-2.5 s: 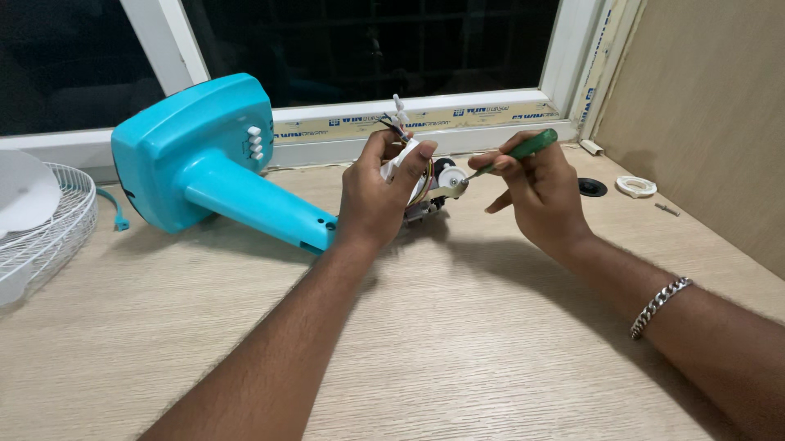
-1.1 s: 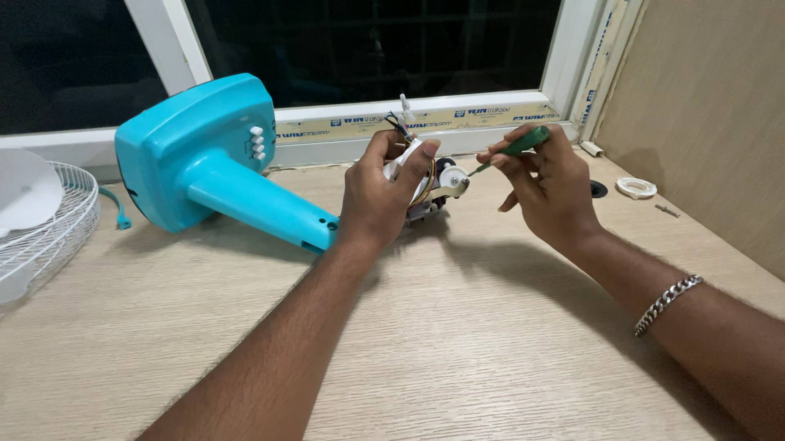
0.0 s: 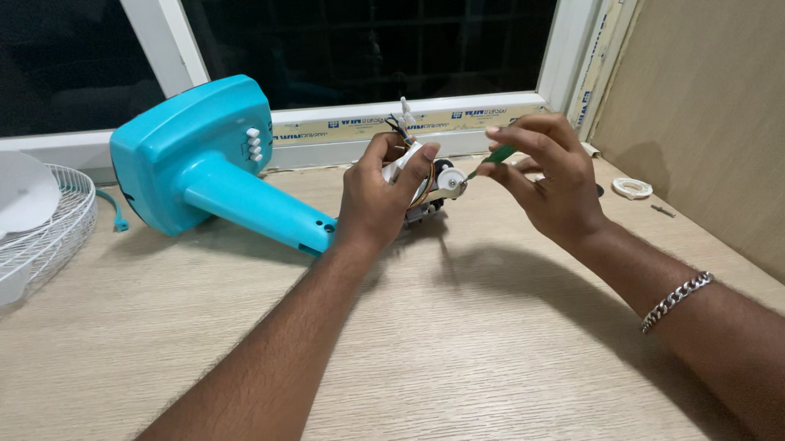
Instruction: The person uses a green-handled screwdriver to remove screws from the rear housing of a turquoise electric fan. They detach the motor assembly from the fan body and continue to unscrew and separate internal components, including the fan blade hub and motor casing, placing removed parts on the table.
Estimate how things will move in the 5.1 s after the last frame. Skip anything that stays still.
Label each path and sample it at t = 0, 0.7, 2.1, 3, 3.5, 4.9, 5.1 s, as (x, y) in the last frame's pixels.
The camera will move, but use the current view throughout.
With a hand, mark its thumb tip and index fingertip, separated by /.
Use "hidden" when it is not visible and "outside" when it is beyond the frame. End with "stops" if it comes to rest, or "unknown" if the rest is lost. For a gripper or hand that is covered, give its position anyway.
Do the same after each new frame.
green-handled screwdriver: (497, 157) (492, 162) (521, 156) (503, 180) (498, 194) (560, 179) (564, 178)
small metal screw: (461, 184) (462, 185) (466, 187) (466, 187) (461, 185) (531, 187) (531, 184)
left hand: (432, 152)/(415, 155) (434, 155)/(416, 155) (437, 156)/(419, 155) (440, 159)/(421, 156) (441, 159)/(421, 154) (445, 166)/(425, 160) (444, 167)/(424, 160)
right hand: (484, 172)/(490, 133) (502, 160)/(491, 144) (487, 161)/(485, 150) (466, 198)/(475, 180) (476, 198)/(469, 182) (538, 196)/(538, 189) (541, 198)/(543, 188)

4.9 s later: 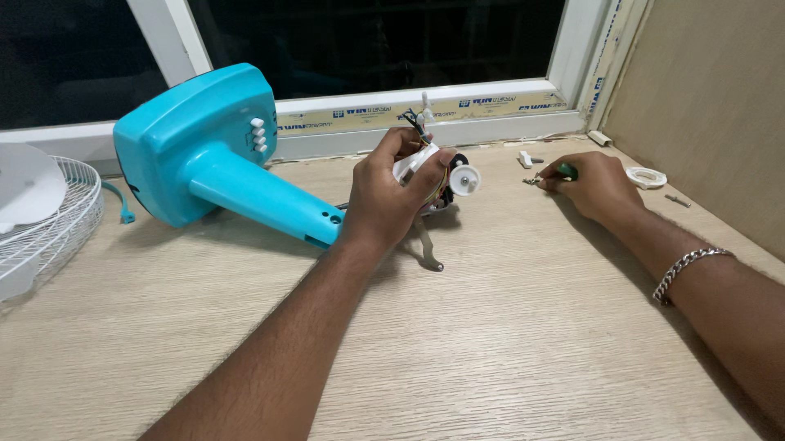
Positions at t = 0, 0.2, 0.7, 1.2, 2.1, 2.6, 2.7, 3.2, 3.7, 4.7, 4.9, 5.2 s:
green-handled screwdriver: (567, 170) (571, 169) (575, 155) (506, 186) (564, 175) (588, 178) (593, 172) (535, 168) (497, 187) (483, 190) (475, 196) (474, 197)
fan motor assembly with wires: (434, 179) (435, 179) (435, 179) (434, 181) (432, 180) (433, 180) (434, 179) (433, 180) (438, 187) (437, 176) (421, 176) (415, 180)
left hand: (451, 158)/(430, 152) (450, 159)/(429, 152) (448, 160)/(427, 146) (451, 171)/(428, 151) (440, 171)/(424, 153) (442, 172)/(424, 152) (443, 171)/(424, 153) (436, 170)/(422, 145) (431, 165)/(418, 139) (399, 196)/(399, 178) (366, 204)/(385, 184) (394, 163)/(375, 137)
right hand: (544, 188)/(545, 181) (548, 190)/(549, 179) (547, 162)/(544, 156) (463, 211)/(463, 165) (541, 188)/(551, 186) (562, 192)/(564, 187) (574, 181)/(570, 179) (506, 171)/(502, 165) (467, 197)/(475, 197) (477, 197)/(473, 169) (469, 204)/(467, 170) (459, 206)/(456, 180)

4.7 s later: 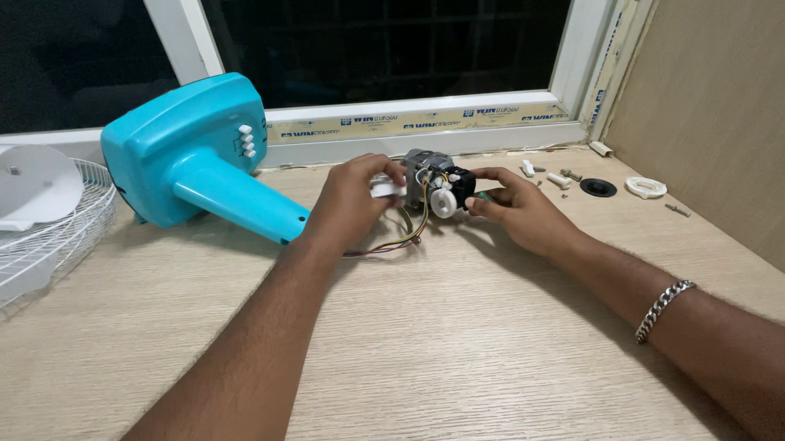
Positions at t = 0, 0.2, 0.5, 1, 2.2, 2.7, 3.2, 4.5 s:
green-handled screwdriver: (483, 197) (475, 203) (474, 204) (470, 191) (547, 152) (482, 180) (492, 194) (474, 199)
fan motor assembly with wires: (438, 183) (423, 182) (417, 186) (419, 189) (435, 191) (439, 192) (425, 192) (423, 195)
left hand: (401, 202)/(401, 184) (368, 210)/(387, 190) (396, 169)/(378, 145) (389, 207)/(376, 201) (438, 223)/(426, 159) (463, 244)/(427, 168) (444, 229)/(406, 161) (441, 242)/(407, 165)
right hand: (477, 203)/(474, 176) (469, 210)/(468, 177) (459, 212)/(457, 186) (452, 200)/(448, 194) (565, 127)/(532, 130) (473, 176)/(483, 177) (476, 186)/(489, 191) (459, 197)/(473, 197)

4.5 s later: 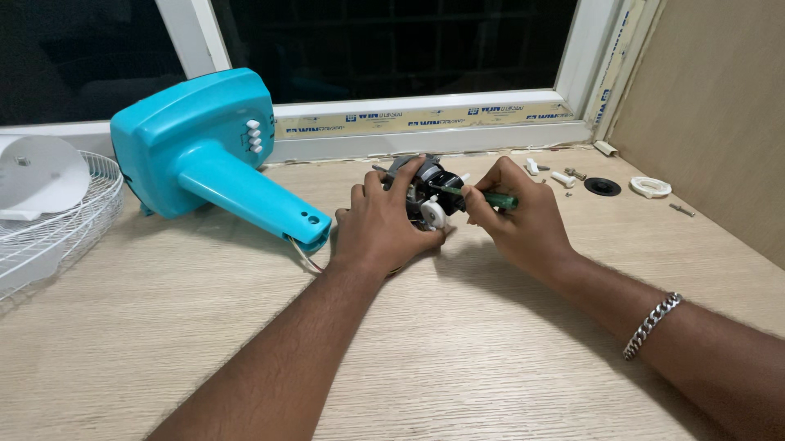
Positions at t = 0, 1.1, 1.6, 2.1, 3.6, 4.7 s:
green-handled screwdriver: (482, 196) (487, 194) (486, 191) (477, 186) (485, 168) (478, 165)
right hand: (467, 193)/(482, 193) (469, 188)/(485, 188) (466, 190)/(484, 187) (454, 184)/(475, 180) (467, 177)/(484, 162) (455, 174)/(474, 156)

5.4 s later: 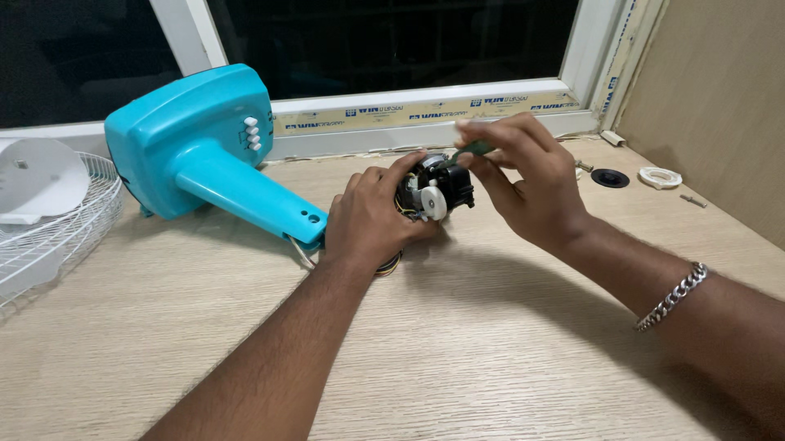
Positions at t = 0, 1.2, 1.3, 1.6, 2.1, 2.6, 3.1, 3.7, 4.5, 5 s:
green-handled screwdriver: (467, 152) (472, 166) (469, 168) (471, 158) (464, 160) (462, 158) (471, 159) (472, 151) (470, 156) (478, 155)
right hand: (464, 157)/(458, 125) (470, 181)/(462, 147) (468, 182)/(461, 143) (469, 167)/(466, 128) (465, 168)/(457, 139) (466, 165)/(464, 145) (474, 165)/(465, 137) (479, 160)/(473, 122) (471, 169)/(465, 128) (464, 170)/(470, 138)

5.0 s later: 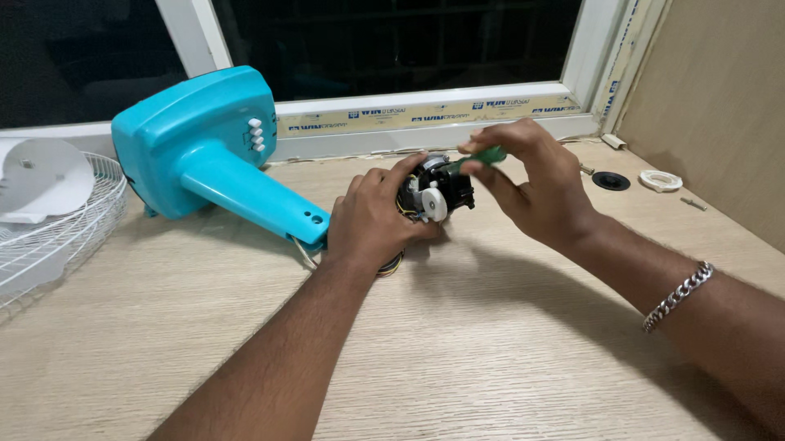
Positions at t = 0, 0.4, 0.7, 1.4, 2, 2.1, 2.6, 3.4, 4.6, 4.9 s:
green-handled screwdriver: (478, 158) (472, 157) (475, 158) (468, 158) (461, 154) (468, 153) (464, 161) (461, 166) (461, 154) (466, 161)
right hand: (465, 172)/(471, 141) (473, 169)/(463, 129) (478, 174)/(474, 125) (466, 172)/(456, 144) (465, 161)/(457, 128) (481, 163)/(470, 130) (466, 175)/(461, 148) (457, 172)/(450, 150) (460, 162)/(454, 139) (454, 170)/(450, 146)

